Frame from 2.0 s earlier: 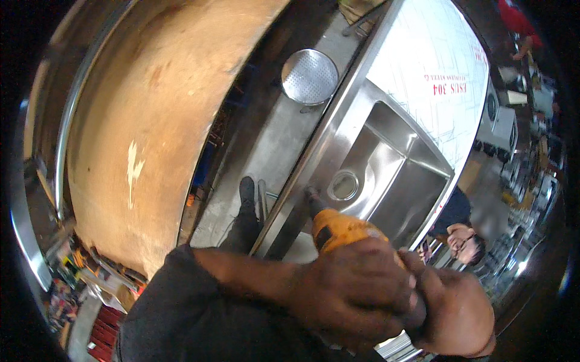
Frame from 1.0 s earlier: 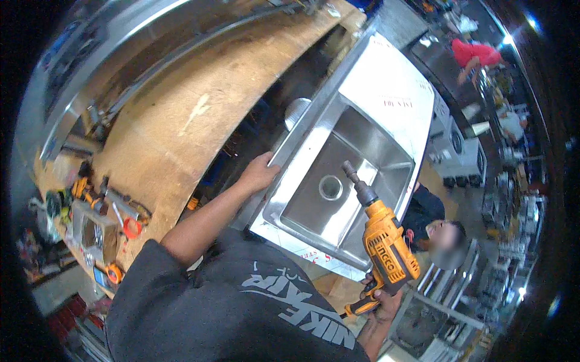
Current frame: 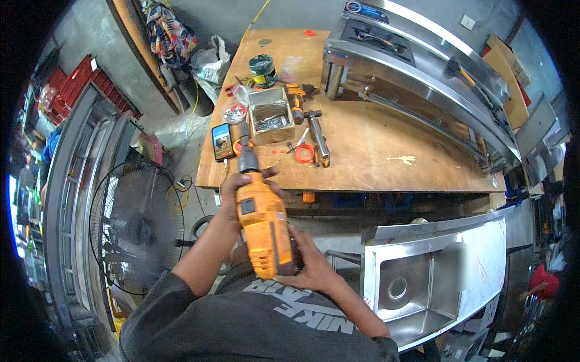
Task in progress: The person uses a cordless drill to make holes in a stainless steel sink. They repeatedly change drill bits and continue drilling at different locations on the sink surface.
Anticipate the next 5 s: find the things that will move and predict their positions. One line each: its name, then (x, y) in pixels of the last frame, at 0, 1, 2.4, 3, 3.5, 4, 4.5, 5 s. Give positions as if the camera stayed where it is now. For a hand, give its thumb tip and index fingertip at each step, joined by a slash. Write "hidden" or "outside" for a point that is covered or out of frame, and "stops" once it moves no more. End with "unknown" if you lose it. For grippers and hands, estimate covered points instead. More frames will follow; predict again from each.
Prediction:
large orange corded drill: (263, 222) (236, 138) (302, 142) (303, 138) (275, 129) (287, 119) (301, 134) (325, 180)
metal hole saw bit: (244, 132) (228, 80) (325, 77) (321, 73) (273, 62) (285, 60) (308, 105) (350, 176)
T-shaped chuck key: hidden hidden hidden hidden (284, 74) (299, 76) (321, 88) hidden
left hand: (246, 177)/(275, 172) (220, 106)/(244, 112) (317, 103)/(324, 109) (315, 104)/(317, 110) (274, 88)/(280, 95) (295, 94)/(291, 89) (317, 146)/(306, 111) (338, 194)/(333, 163)
right hand: (277, 277)/(288, 223) (287, 145)/(286, 138) (335, 85)/(330, 96) (330, 78)/(323, 87) (285, 69)/(281, 83) (298, 65)/(294, 74) (311, 96)/(307, 102) (337, 149)/(335, 153)

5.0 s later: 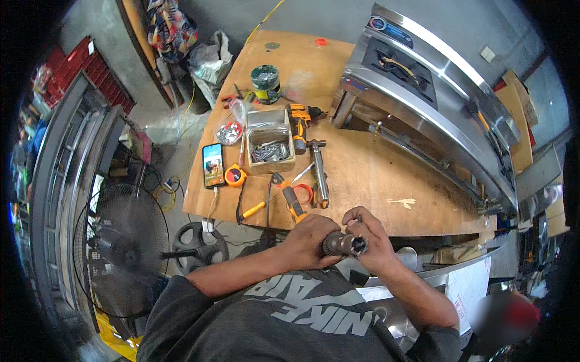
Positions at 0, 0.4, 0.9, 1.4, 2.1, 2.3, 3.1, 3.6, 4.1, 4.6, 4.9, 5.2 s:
large orange corded drill: (328, 244) (336, 234) (320, 242) (316, 250) (330, 258) (333, 259) (332, 227) (297, 193) (279, 181) (286, 179) stops
metal hole saw bit: (354, 244) (358, 217) (330, 246) (321, 272) (354, 279) (357, 277) (358, 224) (309, 108) (301, 108) (291, 106) (291, 105) (286, 105)
T-shaped chuck key: hidden hidden hidden hidden hidden hidden hidden (322, 151) (322, 133) (311, 122) hidden hidden
left hand: (338, 259)/(339, 229) (349, 246)/(338, 220) (330, 263)/(328, 231) (324, 271)/(325, 245) (334, 270)/(334, 245) (336, 275)/(334, 247) (344, 247)/(337, 221) (316, 160)/(323, 154) (300, 141)/(317, 155) (287, 137)/(307, 145) (283, 132)/(296, 139) (282, 131)/(299, 142)
right hand: (348, 222)/(344, 224) (352, 214)/(347, 212) (335, 229)/(327, 228) (339, 241)/(333, 227) (337, 243)/(342, 254) (343, 243)/(345, 256) (366, 217)/(353, 223) (319, 174)/(320, 148) (314, 140)/(320, 119) (306, 134)/(305, 112) (288, 125)/(298, 122) (285, 117)/(302, 121)

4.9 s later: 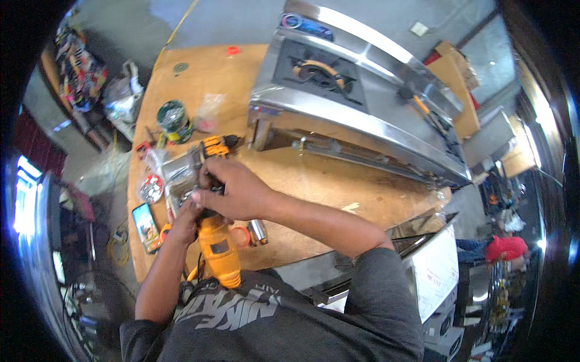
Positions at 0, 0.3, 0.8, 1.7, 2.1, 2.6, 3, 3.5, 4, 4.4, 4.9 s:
large orange corded drill: (218, 244) (217, 243) (225, 236) (244, 239) (272, 241) (286, 240) (265, 234) (269, 236) (273, 235) (271, 235) (268, 232)
metal hole saw bit: (200, 158) (195, 160) (198, 150) (212, 175) (250, 197) (289, 206) (271, 162) (279, 174) (285, 176) (275, 177) (271, 177)
T-shaped chuck key: hidden hidden hidden (259, 186) hidden hidden hidden hidden hidden hidden (285, 196)
left hand: (197, 197)/(216, 191) (196, 195)/(219, 195) (201, 157)/(211, 159) (217, 185)/(226, 184) (262, 214)/(258, 205) (296, 223)/(282, 214) (276, 171)/(275, 179) (280, 177)/(280, 187) (287, 180)/(284, 190) (275, 181)/(274, 191) (274, 182)/(270, 194)
right hand: (198, 196)/(209, 184) (192, 187)/(213, 182) (210, 150)/(212, 169) (261, 150)/(266, 177) (254, 167)/(255, 198) (277, 175)/(274, 201) (290, 149)/(287, 170) (291, 162)/(289, 181) (291, 173)/(285, 181) (286, 179)/(287, 190) (286, 184)/(280, 196)

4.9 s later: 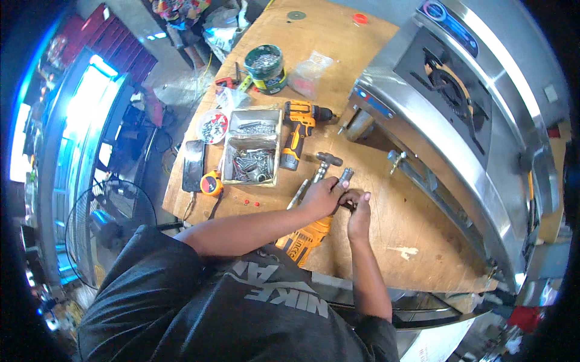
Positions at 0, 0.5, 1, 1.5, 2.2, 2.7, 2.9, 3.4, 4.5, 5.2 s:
metal hole saw bit: (346, 176) (358, 185) (350, 175) (347, 154) hidden hidden hidden hidden hidden hidden
T-shaped chuck key: (350, 205) (362, 215) (356, 198) (353, 201) (356, 203) (354, 202) (360, 206) stops
left hand: (346, 183)/(336, 192) (359, 194)/(349, 197) (355, 184)/(341, 192) (352, 162)/(341, 172) (244, 181)/(245, 183) (240, 189)/(242, 190) (244, 189)/(245, 189) (255, 194)/(249, 192) (266, 199)/(256, 197) (268, 195)/(262, 195)
right hand: (357, 193)/(344, 201) (357, 203)/(355, 206) (356, 199)/(359, 191) (353, 206)/(353, 200) (352, 209)/(354, 199) (351, 206)/(352, 199) (360, 207)/(361, 201) stops

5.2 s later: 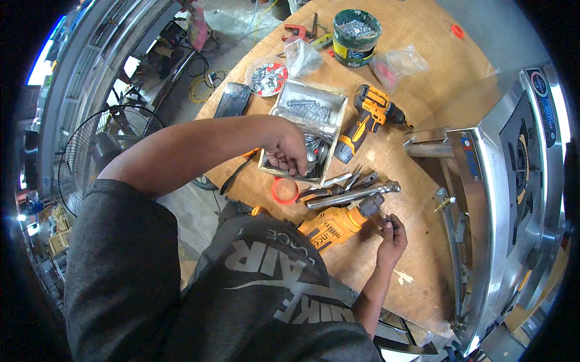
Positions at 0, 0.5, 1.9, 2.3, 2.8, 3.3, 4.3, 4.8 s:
large orange corded drill: (335, 225) (335, 225) (329, 241) (327, 241) (328, 238) (330, 255) (264, 300) (233, 330)
T-shaped chuck key: (389, 222) (388, 221) (364, 238) (364, 235) (364, 245) (365, 254) stops
twist drill bit: hidden hidden (393, 222) (384, 213) (378, 209) (401, 177) (334, 299) (303, 356)
left hand: (304, 177)/(297, 174) (309, 177)/(299, 174) (401, 212)/(405, 208) (382, 219)/(388, 216) (377, 222)/(377, 215) (395, 193)/(387, 200) (314, 308)/(312, 328) (277, 355)/(280, 355)
right hand: (388, 223)/(391, 215) (388, 223)/(390, 215) (347, 226)/(357, 222) (345, 225)/(357, 215) (358, 223)/(365, 218) (327, 250)/(353, 233) (239, 270)/(265, 263) (230, 304)/(263, 303)

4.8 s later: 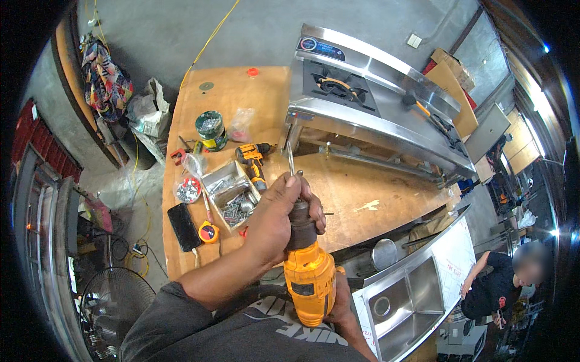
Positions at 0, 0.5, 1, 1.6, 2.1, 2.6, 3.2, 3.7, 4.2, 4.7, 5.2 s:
large orange corded drill: (309, 273) (316, 280) (286, 257) (314, 257) (338, 258) (347, 259) (347, 248) (352, 250) (354, 250) (359, 251) (318, 249)
T-shaped chuck key: (327, 214) (327, 214) (327, 214) (329, 209) (380, 213) (389, 224) (379, 208) (383, 210) (378, 207) (379, 207) hidden
twist drill bit: (291, 161) (318, 186) (273, 168) (300, 181) (328, 173) (369, 185) (359, 172) (369, 174) (362, 172) (364, 176) hidden
left hand: (291, 175)/(305, 194) (313, 205)/(332, 218) (287, 220)/(289, 215) (296, 233)/(313, 209) (320, 232)/(333, 212) (353, 234)/(351, 213) (345, 212)/(347, 195) (351, 216)/(355, 199) (349, 215)/(351, 200) (354, 216)/(355, 201) (299, 198)/(304, 190)
right hand: (301, 301)/(312, 274) (311, 291)/(330, 275) (302, 286)/(298, 255) (327, 203)/(323, 203) (365, 223)/(365, 218) (370, 235)/(377, 222) (373, 235)/(380, 219) (383, 234)/(390, 222) (374, 232)/(381, 218) (370, 233)/(379, 217) (331, 206)/(335, 204)

